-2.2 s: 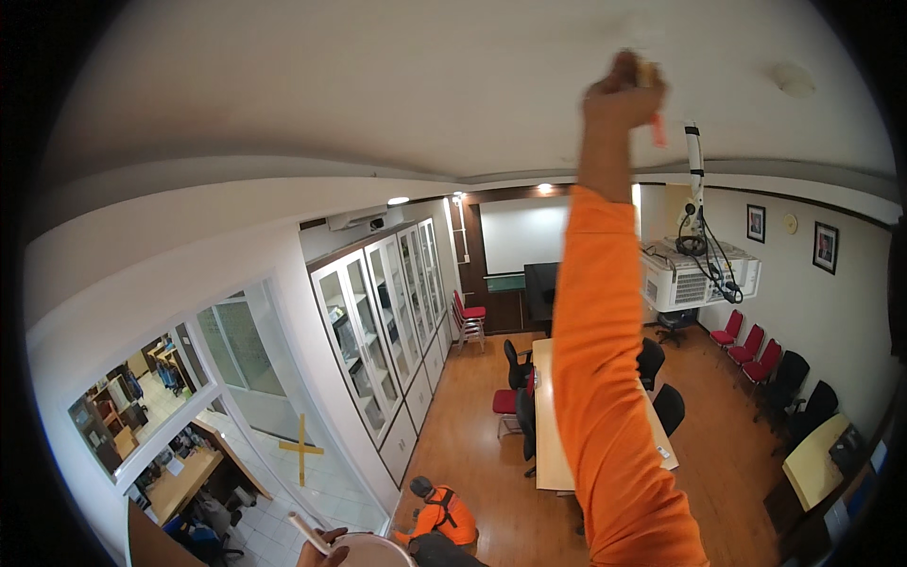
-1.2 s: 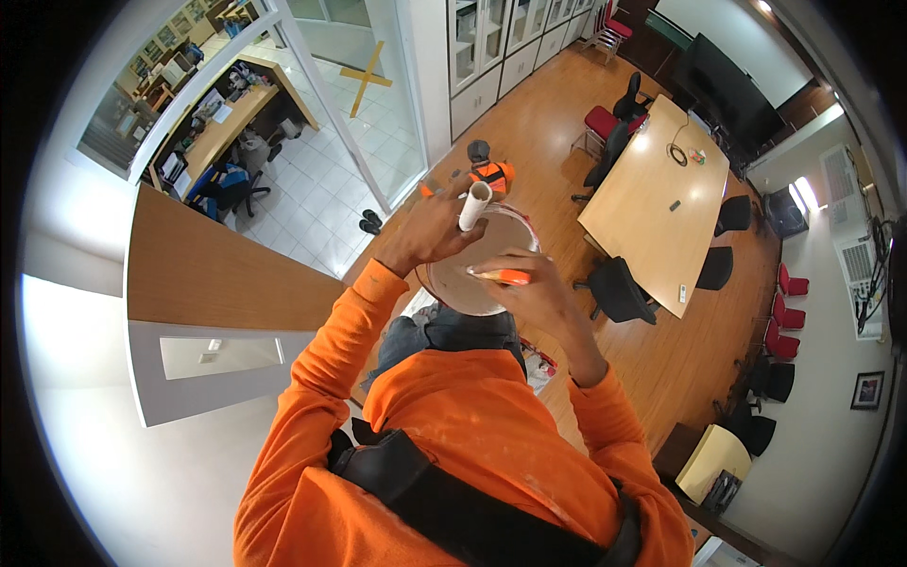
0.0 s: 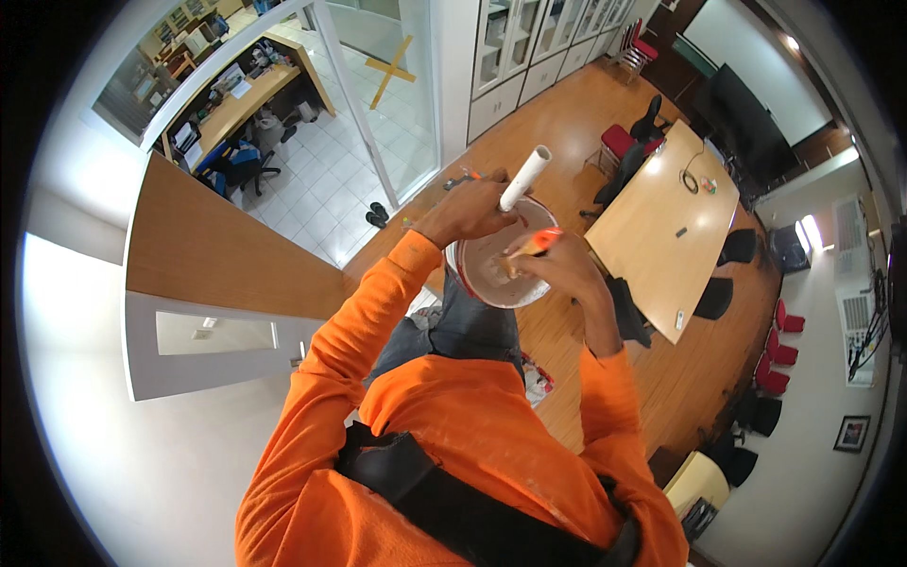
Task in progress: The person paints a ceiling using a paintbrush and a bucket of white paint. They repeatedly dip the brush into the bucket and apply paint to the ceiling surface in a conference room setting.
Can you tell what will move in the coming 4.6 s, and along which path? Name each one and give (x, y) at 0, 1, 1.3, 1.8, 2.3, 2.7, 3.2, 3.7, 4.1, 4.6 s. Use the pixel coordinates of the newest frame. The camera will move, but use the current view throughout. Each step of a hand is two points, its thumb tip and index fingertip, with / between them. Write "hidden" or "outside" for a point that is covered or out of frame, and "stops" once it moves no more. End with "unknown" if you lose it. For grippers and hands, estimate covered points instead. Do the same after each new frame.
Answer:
paintbrush with orange-tipped handle: (522, 252) (613, 208) (745, 153) hidden hidden hidden hidden hidden hidden hidden
white paint bucket with pipe stick: (505, 255) (493, 241) (498, 245) (506, 235) (504, 244) (504, 242) (517, 250) (400, 261) (406, 266) (388, 286)
left hand: (513, 216)/(522, 193) (481, 205)/(475, 180) (491, 196)/(482, 172) (497, 198)/(491, 179) (497, 207)/(480, 190) (491, 206)/(487, 184) (520, 211)/(524, 185) (378, 233)/(387, 205) (376, 238)/(379, 207) (366, 261)/(368, 233)
right hand: (522, 257)/(519, 254) (635, 212)/(614, 209) (772, 183)/(753, 159) unknown

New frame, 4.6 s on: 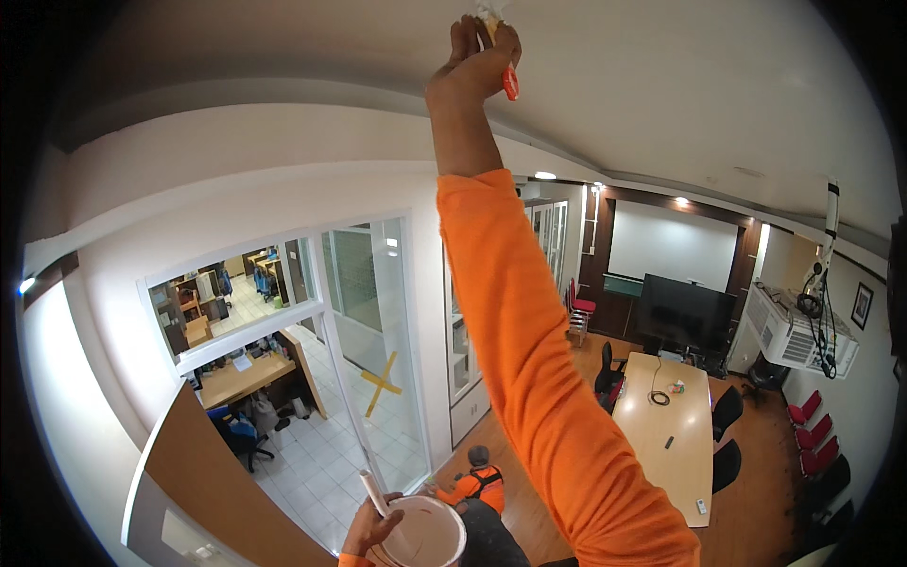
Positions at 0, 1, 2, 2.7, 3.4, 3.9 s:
paintbrush with orange-tipped handle: (496, 37) (793, 66) (826, 116) (865, 152) (570, 478) (515, 515)
white paint bucket with pipe stick: (419, 534) (431, 528) (458, 514) (478, 515) (506, 511) (518, 513)
left hand: (402, 516)/(400, 499) (412, 510)/(411, 494) (442, 501)/(442, 482) (472, 489)/(477, 470) (500, 490)/(502, 471) (515, 489)/(515, 475)
right hand: (508, 29)/(506, 25) (793, 54)/(780, 39) (829, 112)/(819, 91) (871, 151)/(863, 130) (573, 475)/(572, 470) (517, 519)/(511, 521)

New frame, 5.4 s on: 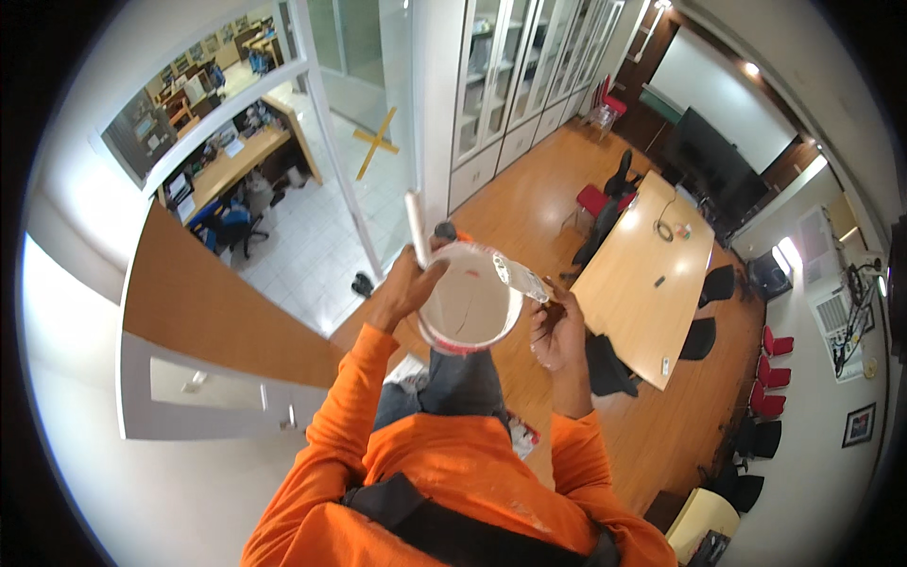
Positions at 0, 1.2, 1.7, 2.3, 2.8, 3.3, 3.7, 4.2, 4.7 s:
white paint bucket with pipe stick: (465, 298) (391, 317) (372, 313) (365, 324) (365, 337) (354, 337) (362, 330) (376, 344) (343, 336)
left hand: (448, 262)/(446, 246) (349, 315)/(345, 291) (336, 306)/(328, 280) (338, 317)/(329, 290) (337, 331)/(336, 302) (322, 341)/(318, 317) (336, 319)/(327, 297) (351, 336)/(347, 311) (322, 337)/(320, 312)

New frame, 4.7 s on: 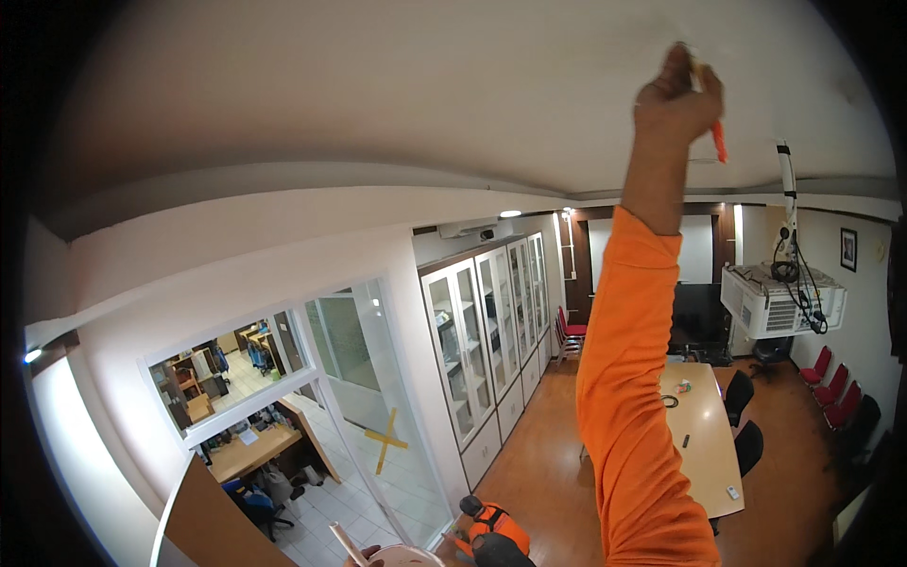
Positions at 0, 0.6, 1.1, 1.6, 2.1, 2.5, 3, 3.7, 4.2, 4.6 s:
paintbrush with orange-tipped handle: (703, 88) (618, 86) (651, 293) (518, 538) (522, 544) (526, 533) (517, 533) (557, 515) (526, 522) (508, 537)
white paint bucket with pipe stick: (401, 560) (422, 548) (439, 533) (501, 540) (517, 539) (517, 537) (517, 536) (501, 532) (507, 535) (509, 535)
left hand: (384, 559)/(379, 546) (399, 536)/(395, 517) (415, 515)/(410, 494) (494, 516)/(496, 499) (520, 511)/(521, 498) (518, 511)/(520, 497) (516, 510)/(515, 501) (486, 506)/(481, 500) (498, 510)/(495, 496) (504, 513)/(501, 495)
right hand: (696, 68)/(683, 56) (618, 66)/(614, 64) (689, 307)/(672, 285) (519, 541)/(510, 534) (521, 539)/(519, 536) (516, 537)/(520, 534) (507, 538)/(514, 531) (570, 506)/(563, 509) (517, 524)/(526, 523) (503, 545)/(511, 538)

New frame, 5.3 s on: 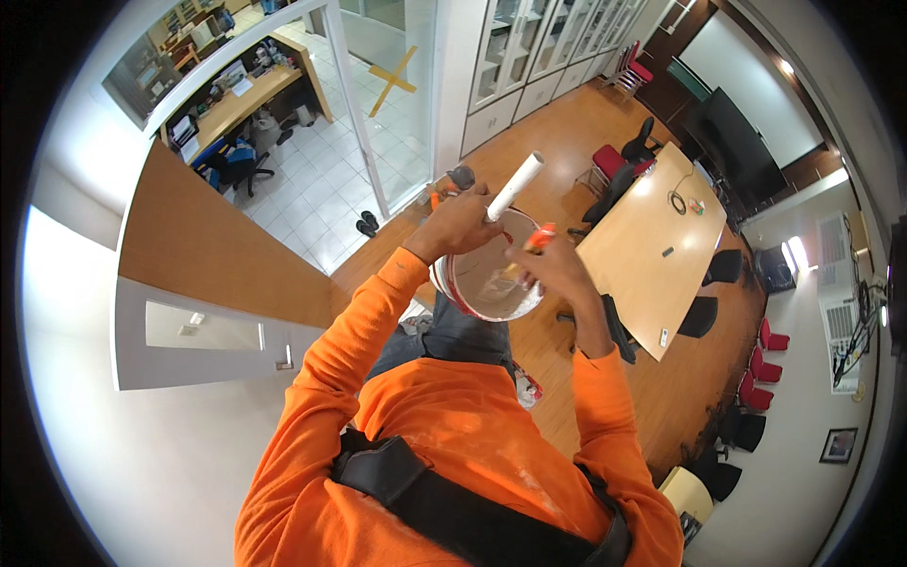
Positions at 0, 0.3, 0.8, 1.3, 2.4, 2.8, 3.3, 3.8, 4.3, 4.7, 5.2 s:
paintbrush with orange-tipped handle: (526, 254) (557, 255) (632, 207) hidden hidden hidden hidden hidden hidden hidden hidden
white paint bucket with pipe stick: (492, 268) (484, 257) (469, 256) (484, 246) (409, 240) (370, 241) (369, 239) (354, 234) (374, 232) (351, 238) (363, 226)
left hand: (499, 225)/(495, 202) (482, 217)/(483, 198) (461, 220)/(473, 191) (466, 217)/(475, 197) (373, 226)/(378, 200) (337, 254)/(343, 229) (342, 243)/(345, 215) (326, 245)/(328, 218) (344, 216)/(346, 185) (325, 255)/(328, 229) (333, 243)/(336, 216)
right hand: (514, 252)/(524, 261) (589, 242)/(571, 267) (659, 216)/(648, 211) unknown

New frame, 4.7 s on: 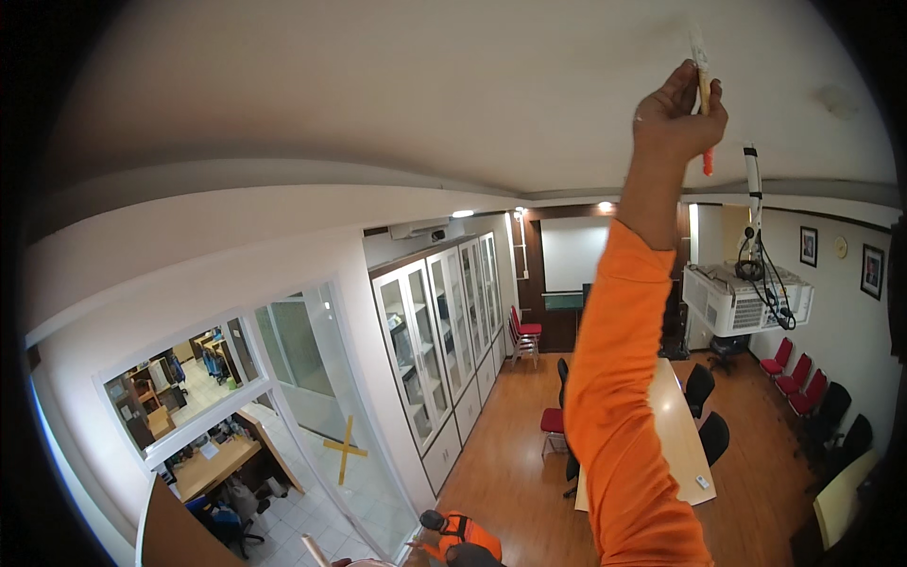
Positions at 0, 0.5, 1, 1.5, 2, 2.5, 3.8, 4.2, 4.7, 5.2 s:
paintbrush with orange-tipped handle: (704, 94) (700, 80) (682, 65) (612, 95) (707, 102) (665, 98) (499, 499) (486, 559) (477, 562) (483, 543)
white paint bucket with pipe stick: (366, 563) (371, 552) (399, 549) (417, 545) (389, 546) (405, 551) (440, 544) (477, 553) stops
left hand: outside/(346, 561) (354, 565)/(349, 551) (380, 547)/(378, 531) (392, 542)/(390, 524) (371, 535)/(370, 517) (378, 542)/(376, 522) (422, 525)/(420, 509) (468, 532)/(469, 513) (478, 530)/(478, 511) (467, 526)/(465, 510)
right hand: (704, 94)/(695, 77) (701, 76)/(687, 61) (690, 51)/(674, 41) (626, 79)/(614, 72) (714, 100)/(703, 85) (666, 85)/(655, 75) (497, 501)/(491, 490) (488, 558)/(478, 558) (478, 563)/(473, 563) (482, 552)/(478, 549)

